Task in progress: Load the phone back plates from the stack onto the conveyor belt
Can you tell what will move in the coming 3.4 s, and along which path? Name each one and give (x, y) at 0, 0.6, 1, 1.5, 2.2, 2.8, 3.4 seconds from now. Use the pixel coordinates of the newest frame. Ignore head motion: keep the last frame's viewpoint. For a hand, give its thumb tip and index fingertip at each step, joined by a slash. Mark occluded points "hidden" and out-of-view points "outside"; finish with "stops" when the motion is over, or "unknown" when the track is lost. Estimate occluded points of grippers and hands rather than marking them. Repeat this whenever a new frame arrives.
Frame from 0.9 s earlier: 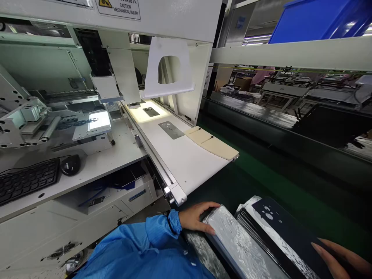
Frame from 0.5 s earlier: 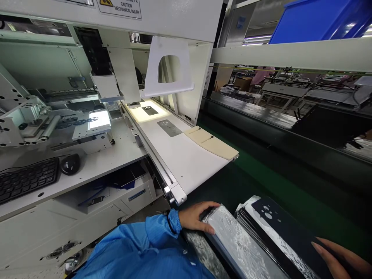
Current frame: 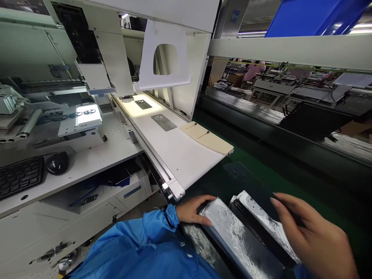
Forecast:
dark glossy phone back plate: (257, 194) (195, 154) (195, 152) (193, 149) (191, 146) (186, 142) (186, 142)
right hand: (275, 203)/(270, 196) (185, 166)/(184, 157) (180, 168)/(187, 154) unknown

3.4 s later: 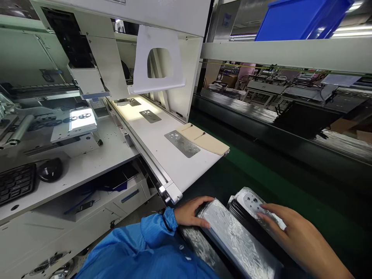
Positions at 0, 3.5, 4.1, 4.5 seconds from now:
dark glossy phone back plate: (264, 216) hidden hidden (242, 186)

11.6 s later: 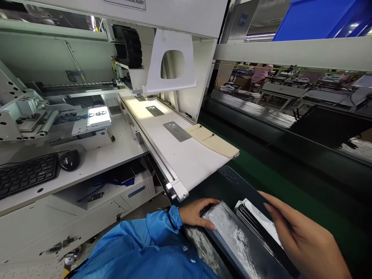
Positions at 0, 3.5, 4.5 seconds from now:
dark glossy phone back plate: (250, 192) (240, 179) (198, 152)
right hand: (264, 206)/(253, 190) (249, 185)/(240, 172) (182, 168)/(191, 154)

